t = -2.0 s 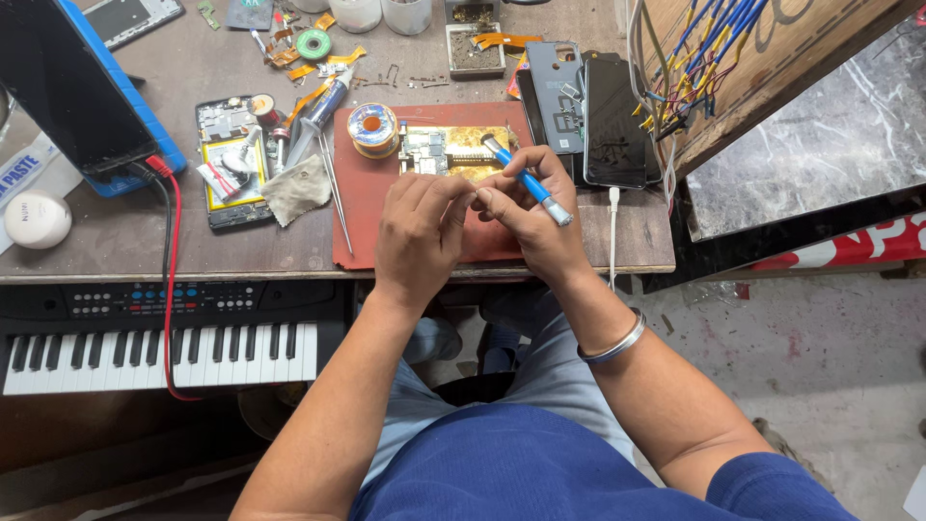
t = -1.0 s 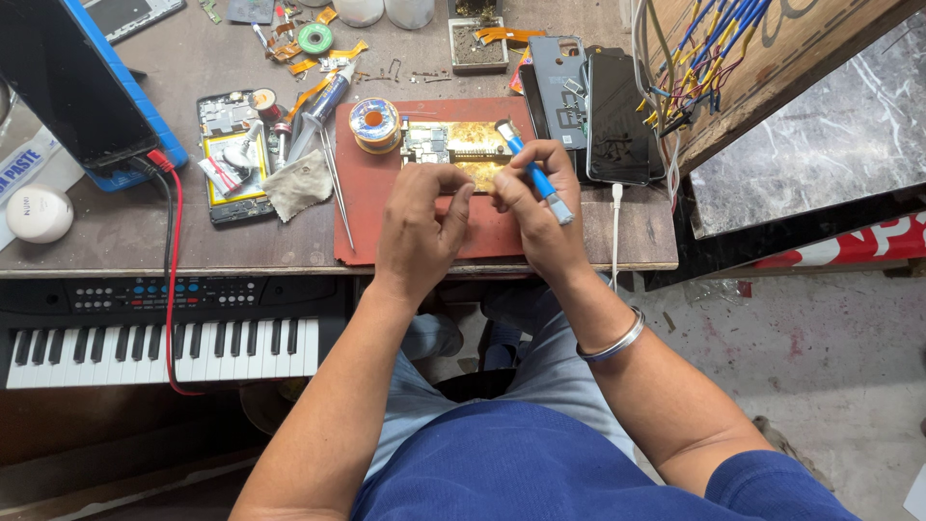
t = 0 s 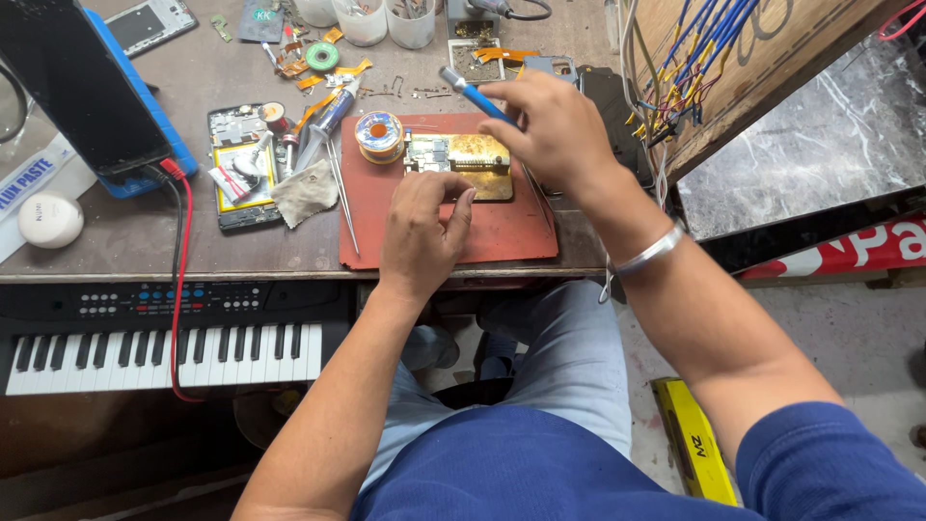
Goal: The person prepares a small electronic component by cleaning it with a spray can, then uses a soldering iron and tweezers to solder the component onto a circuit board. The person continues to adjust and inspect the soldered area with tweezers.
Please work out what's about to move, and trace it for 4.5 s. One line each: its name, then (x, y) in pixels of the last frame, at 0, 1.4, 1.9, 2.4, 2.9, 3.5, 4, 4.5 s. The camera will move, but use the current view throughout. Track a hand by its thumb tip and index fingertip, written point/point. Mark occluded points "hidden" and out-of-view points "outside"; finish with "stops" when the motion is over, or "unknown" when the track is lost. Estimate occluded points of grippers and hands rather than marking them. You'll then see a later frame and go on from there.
blue double-ended cleaning brush: (489, 107) (465, 102) stops
right hand: (477, 126)/(480, 90) (484, 191)/(491, 174) (486, 189)/(508, 172) (487, 189)/(522, 171) stops

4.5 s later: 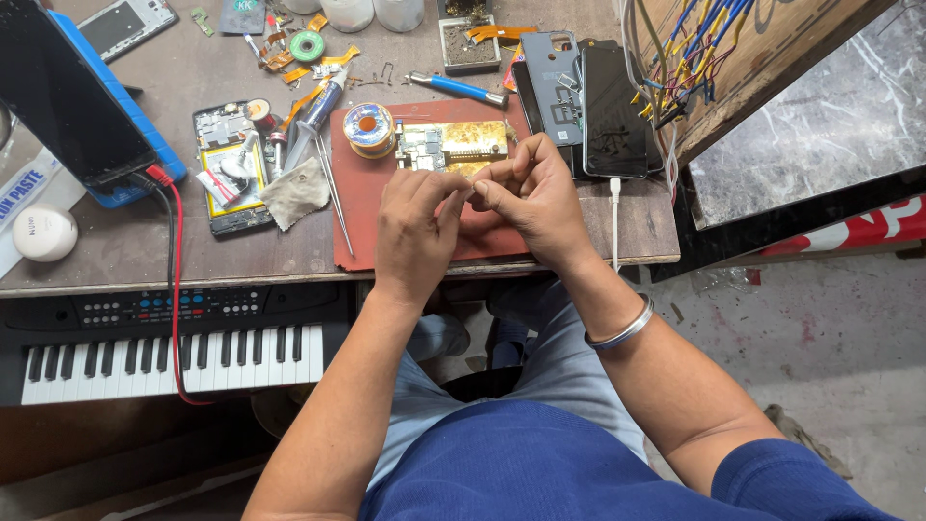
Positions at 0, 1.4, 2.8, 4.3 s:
tiny electronic component: hidden (475, 182) (462, 192) (483, 202)
left hand: (464, 192)/(462, 187) (464, 186)/(457, 180) (453, 197)/(450, 191) (472, 211)/(471, 198)
right hand: (482, 180)/(519, 164) (494, 176)/(522, 164) (478, 188)/(495, 162) (488, 188)/(527, 154)

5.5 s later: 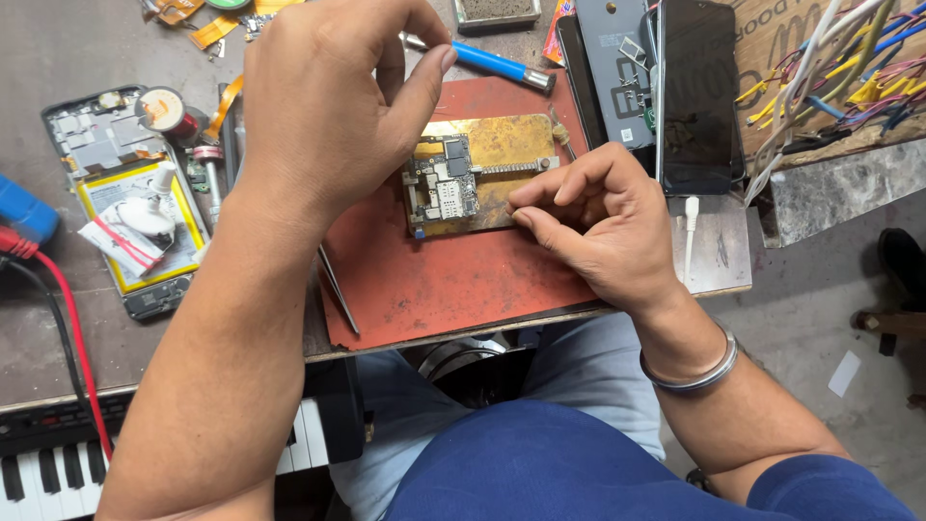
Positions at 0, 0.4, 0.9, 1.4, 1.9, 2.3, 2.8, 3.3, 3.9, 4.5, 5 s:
tiny electronic component: (511, 211) (507, 217) (517, 196) (529, 203) (550, 217) (555, 221) (556, 224) (560, 223) (559, 222) (538, 197) hidden
left hand: (433, 54)/(431, 46) (435, 62)/(433, 49) (495, 185)/(479, 158) (516, 205)/(496, 182) (542, 225)/(532, 193) (543, 229)/(537, 195) (546, 236)/(532, 202) (544, 221)/(537, 202) (541, 225)/(540, 197) (520, 205)/(511, 182) (516, 189)/(486, 181)
right hand: (532, 217)/(569, 192) (525, 223)/(567, 195) (543, 200)/(605, 163) (551, 207)/(614, 165) (572, 228)/(643, 184) (581, 233)/(653, 192) (584, 236)/(666, 192) (583, 234)/(665, 193) (581, 231)/(663, 196) (552, 201)/(614, 180) (540, 192)/(605, 175)

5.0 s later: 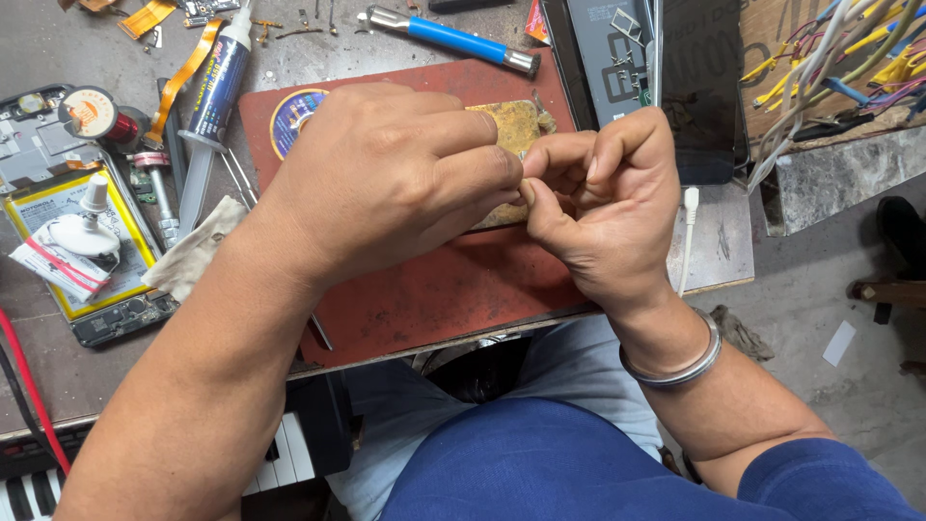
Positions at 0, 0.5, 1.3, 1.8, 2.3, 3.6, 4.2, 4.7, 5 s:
tiny electronic component: hidden hidden (515, 174) (522, 177) (523, 175) (529, 177) (533, 192) stops
left hand: (498, 188)/(464, 181) (499, 183)/(477, 171) (489, 183)/(486, 172) (503, 198)/(490, 177) (501, 195)/(491, 174) (510, 182)/(511, 167) (519, 206)/(516, 183) stops
right hand: (526, 187)/(596, 167) (525, 181)/(597, 161) (525, 178)/(596, 164) (520, 181)/(593, 168) (523, 185)/(591, 169) (549, 176)/(608, 165) (544, 202)/(621, 179) (541, 203)/(617, 176) (539, 203)/(613, 180)

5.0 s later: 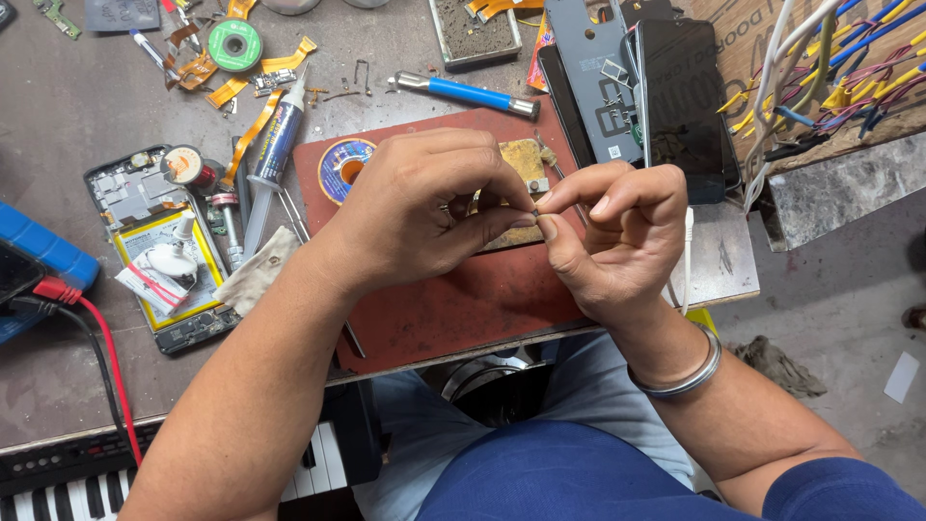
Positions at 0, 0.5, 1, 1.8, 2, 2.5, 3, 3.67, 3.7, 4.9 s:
tiny electronic component: (535, 213) (533, 211) (532, 210) (533, 210) (532, 209) (533, 208) (530, 207) (526, 193) (527, 194) (536, 195)
left hand: (520, 226)/(519, 205) (518, 225)/(513, 202) (520, 226)/(512, 203) (521, 226)/(512, 202) (518, 224)/(512, 204) (515, 223)/(511, 202) (515, 222)/(511, 200) (508, 205)/(495, 191) stops
right hand: (545, 224)/(607, 201) (542, 223)/(606, 201) (542, 219)/(603, 199) (541, 219)/(605, 199) (542, 219)/(603, 199) (543, 216)/(604, 196) (541, 214)/(600, 195) (546, 194)/(587, 181) stops

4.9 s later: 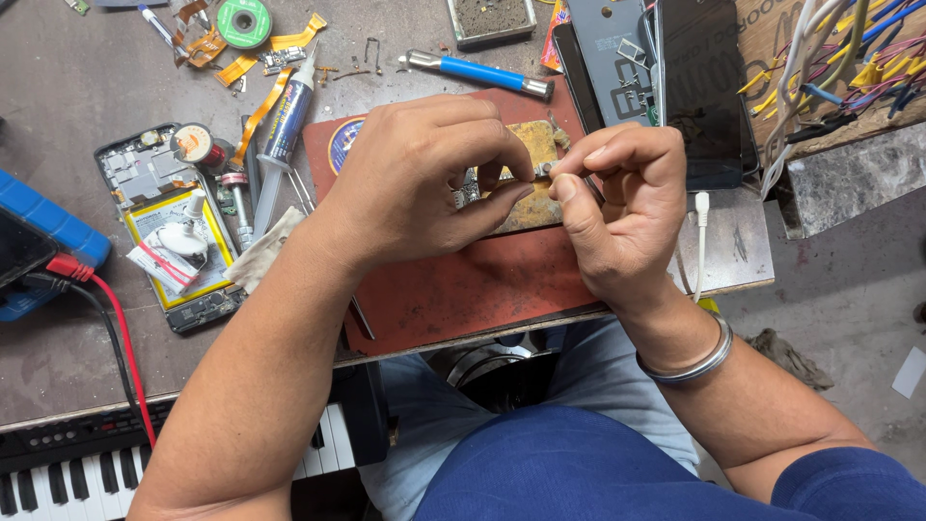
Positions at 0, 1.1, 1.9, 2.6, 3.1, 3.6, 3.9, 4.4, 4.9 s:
right hand: (564, 181)/(603, 167) (555, 200)/(626, 173) (563, 192)/(633, 170) (560, 195)/(630, 180) (561, 196)/(629, 182) (561, 198)/(629, 181) (561, 197)/(631, 182) (569, 186)/(631, 170) (556, 201)/(624, 173)

